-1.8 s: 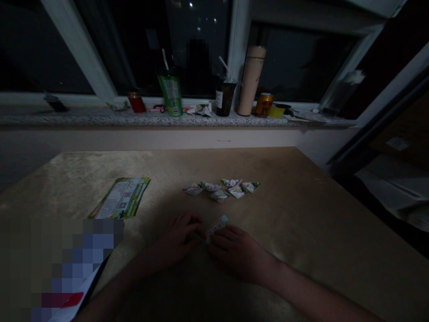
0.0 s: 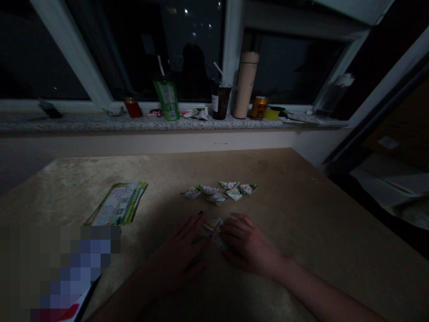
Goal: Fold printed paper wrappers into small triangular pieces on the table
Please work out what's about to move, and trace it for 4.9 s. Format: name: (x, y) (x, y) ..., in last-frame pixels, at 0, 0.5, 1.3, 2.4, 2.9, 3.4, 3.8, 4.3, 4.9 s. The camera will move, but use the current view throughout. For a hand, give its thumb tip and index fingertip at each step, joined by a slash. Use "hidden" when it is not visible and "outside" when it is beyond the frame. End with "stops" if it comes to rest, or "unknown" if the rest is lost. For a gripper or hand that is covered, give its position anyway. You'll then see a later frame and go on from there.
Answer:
left hand: (202, 260)/(214, 237) (201, 247)/(206, 237) (201, 237)/(209, 234) (202, 235)/(216, 231) (199, 238)/(213, 229) (224, 289)/(217, 244) (218, 286)/(218, 239) stops
right hand: (225, 252)/(219, 241) (230, 243)/(226, 239) (227, 240)/(227, 242) (220, 234)/(217, 232) (217, 233)/(215, 232) (218, 233)/(216, 233) (225, 231)/(230, 233) (229, 239)/(230, 240) (231, 237)/(231, 238)

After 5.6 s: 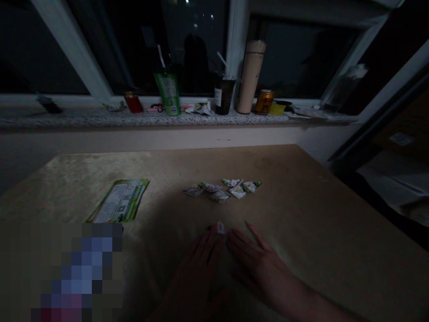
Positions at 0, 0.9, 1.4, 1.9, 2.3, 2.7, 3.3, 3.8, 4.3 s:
left hand: (224, 286)/(226, 239) (228, 283)/(218, 242) (227, 290)/(219, 243) (227, 295)/(219, 243) (224, 295)/(219, 242) (219, 294)/(207, 243) (215, 301)/(203, 247) (214, 260)/(210, 233) (208, 237)/(215, 224)
right hand: (237, 272)/(223, 244) (229, 273)/(217, 241) (233, 267)/(219, 242) (235, 271)/(225, 244) (243, 261)/(236, 244) (243, 247)/(235, 245) (244, 246)/(235, 244) (241, 247)/(234, 246) (235, 241)/(230, 234)

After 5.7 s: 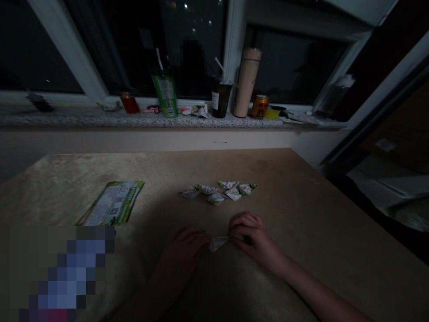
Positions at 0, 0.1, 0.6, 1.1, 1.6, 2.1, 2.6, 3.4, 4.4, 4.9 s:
folded printed paper wrapper: (217, 242) (217, 243) (213, 238) (212, 238) (210, 238) (210, 238) (210, 238) (210, 238) (206, 243) (200, 243)
left hand: (199, 245)/(212, 242) (200, 249)/(214, 244) (219, 291)/(227, 248) (219, 296)/(230, 248) (226, 295)/(231, 246) (227, 295)/(230, 246) (227, 295)/(230, 246) (220, 295)/(227, 249) (188, 248)/(202, 244) (191, 246)/(197, 249)
right hand: (230, 240)/(230, 240) (230, 241)/(230, 241) (231, 245)/(228, 245) (227, 236)/(233, 238) (228, 238)/(232, 238) (231, 239)/(234, 239) (236, 236)/(233, 227) (234, 235)/(232, 232) (213, 256)/(213, 246) (207, 256)/(206, 257)

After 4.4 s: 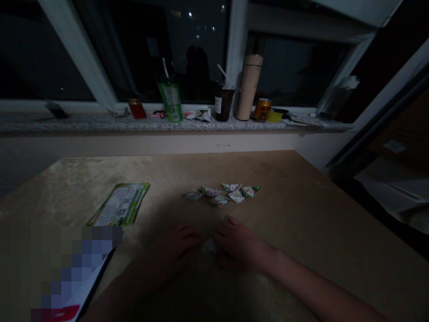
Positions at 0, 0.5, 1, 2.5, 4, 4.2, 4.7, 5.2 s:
left hand: (192, 249)/(206, 246) (195, 248)/(201, 251) (196, 250)/(200, 254) (201, 246)/(204, 233) (199, 244)/(204, 239) (199, 245)/(205, 238) (197, 244)/(204, 238) (202, 247)/(203, 236)
right hand: (216, 258)/(216, 248) (210, 258)/(210, 259) (207, 256)/(207, 258) (207, 250)/(204, 243) (210, 248)/(208, 243) (211, 247)/(209, 243) (211, 239)/(205, 241) (221, 227)/(214, 224)

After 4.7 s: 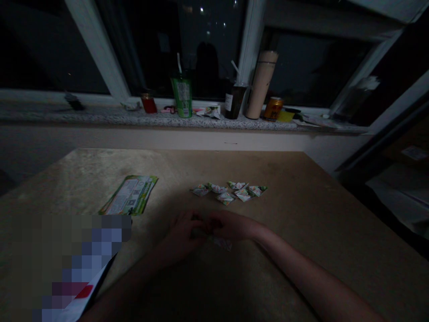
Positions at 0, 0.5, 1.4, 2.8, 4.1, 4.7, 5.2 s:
folded printed paper wrapper: (220, 241) (218, 235) (219, 231) (213, 226) (215, 236) (214, 234) (213, 232)
left hand: (202, 237)/(209, 233) (207, 241)/(208, 231) (207, 231)/(207, 225) (214, 235)/(211, 213) (209, 235)/(216, 223) (207, 233)/(215, 222) (214, 232)/(211, 217)
right hand: (216, 234)/(210, 235) (227, 223)/(220, 220) (230, 222)/(230, 228) (217, 253)/(220, 252) (221, 236)/(215, 224) (224, 231)/(216, 226) (219, 240)/(220, 231)

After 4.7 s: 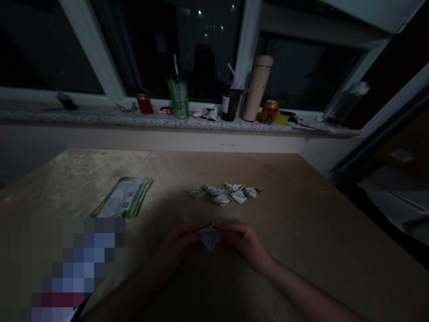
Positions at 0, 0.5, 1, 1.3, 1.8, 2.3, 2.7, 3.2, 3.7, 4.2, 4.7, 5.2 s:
folded printed paper wrapper: (210, 237) (208, 234) (210, 234) (209, 233) (212, 234) (211, 235) (212, 235) (215, 250) (218, 253) (217, 249) (214, 242) (212, 237)
left hand: (203, 236)/(211, 225) (210, 235)/(207, 219) (211, 243)/(213, 244) (210, 241)/(212, 240) (212, 241)/(213, 246) (213, 237)/(213, 248) (210, 234)/(213, 247) (216, 241)/(214, 261) (217, 244)/(213, 265) (215, 240)/(215, 256) (215, 249)/(212, 262) (214, 244)/(211, 257)
right hand: (220, 234)/(212, 229) (215, 243)/(216, 234) (216, 240)/(221, 226) (209, 251)/(216, 239) (208, 252)/(212, 243) (208, 254)/(219, 242) (209, 253)/(219, 241) (211, 238)/(216, 243) (214, 234)/(219, 246) (216, 230)/(218, 244) (216, 232)/(217, 246) (220, 236)/(222, 250)

